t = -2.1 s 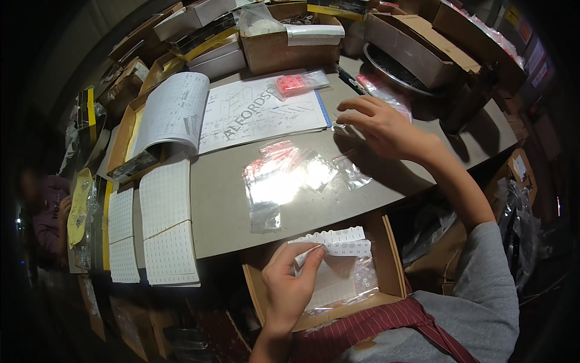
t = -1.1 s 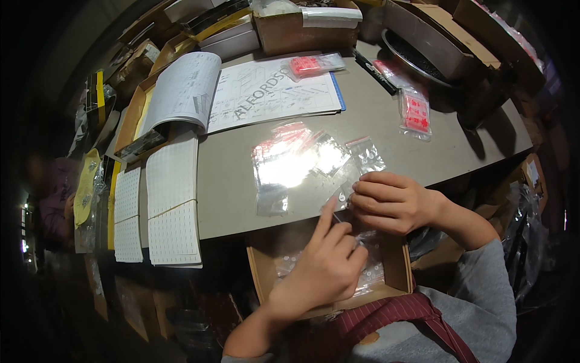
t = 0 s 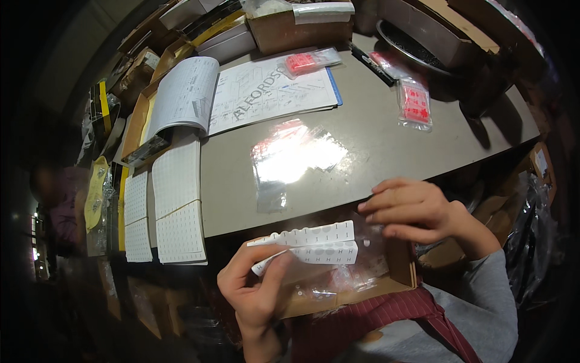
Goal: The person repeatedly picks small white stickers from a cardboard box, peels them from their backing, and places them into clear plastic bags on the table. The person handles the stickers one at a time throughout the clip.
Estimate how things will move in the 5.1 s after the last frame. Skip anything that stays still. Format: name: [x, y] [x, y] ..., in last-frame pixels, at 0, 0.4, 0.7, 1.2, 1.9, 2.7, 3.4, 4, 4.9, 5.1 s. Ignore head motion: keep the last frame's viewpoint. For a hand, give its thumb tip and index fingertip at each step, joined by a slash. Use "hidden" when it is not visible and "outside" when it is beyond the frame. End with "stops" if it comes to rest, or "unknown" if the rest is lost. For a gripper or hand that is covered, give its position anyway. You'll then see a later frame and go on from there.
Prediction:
white sticker sheets: [313, 252] [320, 243] [322, 240] [330, 245] [337, 234] [332, 242] [342, 244] [317, 249] [330, 257] [338, 237]
small clear zip bag: hidden hidden hidden [336, 128] [361, 127] [380, 123] [379, 174] [374, 217] hidden hidden
small clear zip bag: hidden hidden hidden hidden [334, 143] [334, 143] [334, 143] [369, 171] hidden hidden
left hand: [285, 257]/[280, 248] [314, 248]/[312, 242] [315, 238]/[310, 231] [314, 240]/[310, 233] [319, 236]/[319, 226] [318, 231]/[320, 226] [324, 234]/[326, 228] [288, 251]/[293, 241] [312, 226]/[329, 220] [309, 228]/[327, 220]
right hand: [384, 231]/[374, 216] [359, 230]/[338, 210] [363, 218]/[341, 210] [357, 131]/[364, 116] [367, 126]/[373, 111] [362, 177]/[355, 163] [378, 128]/[378, 116] [379, 214]/[364, 160] [352, 231]/[337, 226] [339, 149]/[332, 140]

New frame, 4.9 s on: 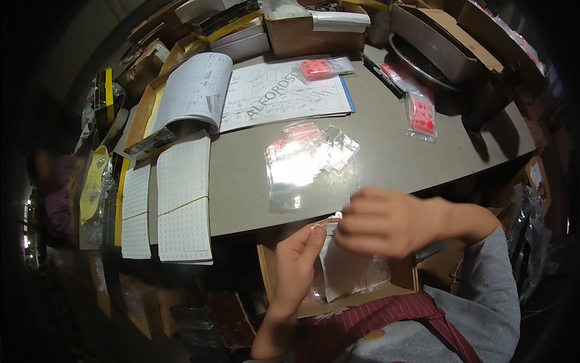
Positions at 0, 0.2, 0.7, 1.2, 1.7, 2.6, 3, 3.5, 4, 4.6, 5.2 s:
white sticker sheets: [341, 259] [347, 240] [350, 241] [355, 246] [361, 257] [358, 254] [357, 258] [345, 260] [335, 248] stops
small clear zip bag: [341, 148] [333, 149] [341, 147] [363, 153] [376, 152] [376, 152] hidden hidden hidden hidden hidden
small clear zip bag: hidden hidden hidden hidden [342, 145] [342, 145] [338, 143] [371, 239] hidden hidden hidden
left hand: [324, 228]/[339, 223] [320, 230]/[336, 224] [329, 234]/[340, 226] [334, 244]/[344, 238] [346, 250]/[349, 244] [328, 262]/[342, 253] [327, 263]/[342, 259] [317, 259]/[331, 251] [304, 243]/[322, 237] [307, 235]/[321, 232] [310, 237]/[324, 232]
right hand: [362, 233]/[350, 228] [350, 155]/[345, 146] [351, 148]/[352, 139] [350, 148]/[355, 133] [373, 239]/[353, 224] [370, 180]/[375, 165] [354, 142]/[350, 132] [370, 230]/[369, 209] [382, 224]/[372, 213] [334, 145]/[334, 132] [324, 145]/[320, 137]

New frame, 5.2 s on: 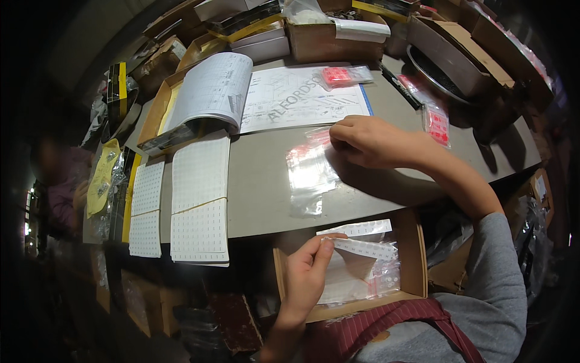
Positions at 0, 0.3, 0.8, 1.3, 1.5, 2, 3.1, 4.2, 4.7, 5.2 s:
white sticker sheets: [352, 251] [355, 252] [356, 256] [353, 273] [356, 274] [362, 257] [346, 268] [333, 254] [341, 258] [337, 262]
small clear zip bag: hidden [376, 145] [402, 153] [402, 153] [402, 153] [395, 149] hidden hidden hidden hidden
left hand: [329, 242]/[342, 238] [333, 244]/[344, 239] [344, 244]/[346, 240] [341, 243]/[351, 242] [342, 244]/[353, 242] [338, 241]/[347, 240] [305, 265]/[320, 259] [301, 253]/[309, 242] [322, 246]/[318, 240] [314, 244]/[314, 237]
right hand: [346, 152]/[342, 144] [387, 146]/[396, 133] [382, 248]/[369, 227] [367, 250]/[362, 239] [376, 249]/[367, 240] [390, 149]/[395, 136] [387, 208]/[386, 157] [380, 246]/[373, 225] [378, 233]/[371, 221] [380, 177]/[374, 169]

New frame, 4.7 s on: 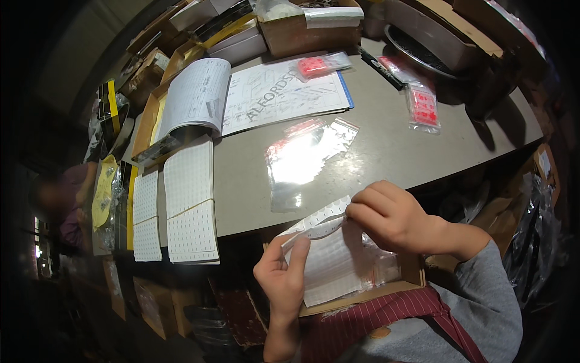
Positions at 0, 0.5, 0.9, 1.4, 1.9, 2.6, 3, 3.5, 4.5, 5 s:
white sticker sheets: [326, 250] [325, 253] [331, 252] [334, 252] [334, 243] [358, 269] [361, 262] [355, 242] [325, 261] [328, 251]
left hand: [305, 239]/[303, 233] [300, 237]/[301, 230] [308, 240]/[309, 231] [316, 242]/[317, 232] [319, 253]/[318, 244] [350, 271]/[361, 260] [354, 264]/[363, 257] [335, 252]/[337, 242] [297, 269]/[297, 260] [300, 261]/[304, 251]
right hand: [365, 222]/[354, 210] [360, 164]/[354, 157] [348, 136]/[355, 123] [322, 141]/[324, 128] [368, 208]/[351, 187] [365, 262]/[357, 247] [373, 256]/[364, 244] [378, 173]/[375, 165] [367, 138]/[370, 114] [389, 237]/[379, 187]

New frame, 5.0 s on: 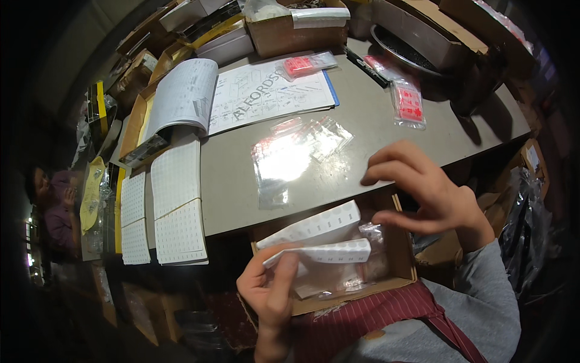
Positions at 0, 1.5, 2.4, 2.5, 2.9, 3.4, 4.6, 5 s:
white sticker sheets: [317, 247] [323, 245] [245, 274] [236, 277] [193, 340] [185, 310] [331, 284] [333, 282]
left hand: [290, 258]/[293, 248] [259, 220]/[258, 202] [180, 263]/[182, 242] [176, 264]/[180, 242] [167, 288]/[162, 279] [178, 261]/[170, 245] [307, 247]/[303, 223] [302, 236]/[301, 217]
right hand: [378, 231]/[366, 181] [337, 203]/[308, 177] [371, 244]/[346, 228] [373, 243]/[349, 230] [372, 231]/[372, 224] [358, 270]/[351, 262] [347, 236]/[333, 220] [340, 224]/[321, 216]

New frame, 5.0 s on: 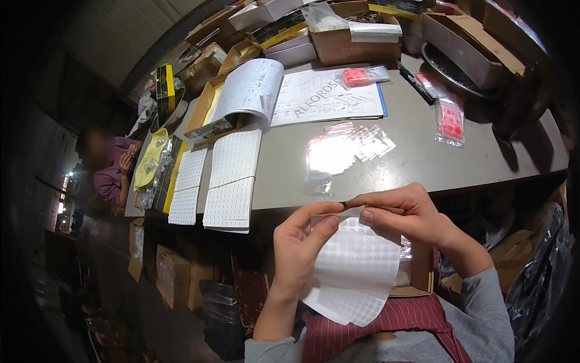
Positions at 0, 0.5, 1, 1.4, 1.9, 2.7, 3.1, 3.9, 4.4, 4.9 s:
white sticker sheets: [351, 268] [354, 266] [358, 267] [368, 266] [364, 258] [351, 249] [355, 252] [359, 254] [360, 257] [373, 262]
small clear zip bag: hidden hidden hidden hidden [380, 140] [371, 141] [372, 143] [395, 125] [403, 135] [403, 135]
small clear zip bag: hidden hidden hidden hidden hidden hidden hidden [375, 150] [387, 162] [394, 159]
left hand: [333, 220]/[336, 205] [329, 222]/[337, 214] [336, 230]/[338, 228] [349, 229]/[346, 234] [349, 208]/[346, 216] [332, 202]/[333, 214] [338, 208]/[341, 214] [344, 210]/[348, 214] [345, 214]/[348, 215] [353, 219]/[357, 228]
right hand: [368, 217]/[353, 207] [383, 236]/[362, 225] [391, 240]/[373, 222] [373, 240]/[375, 224] [381, 221]/[373, 204] [385, 143]/[386, 135] [386, 142]/[386, 135] [385, 133]/[391, 117] [402, 176]/[393, 164] [378, 227]/[367, 218]

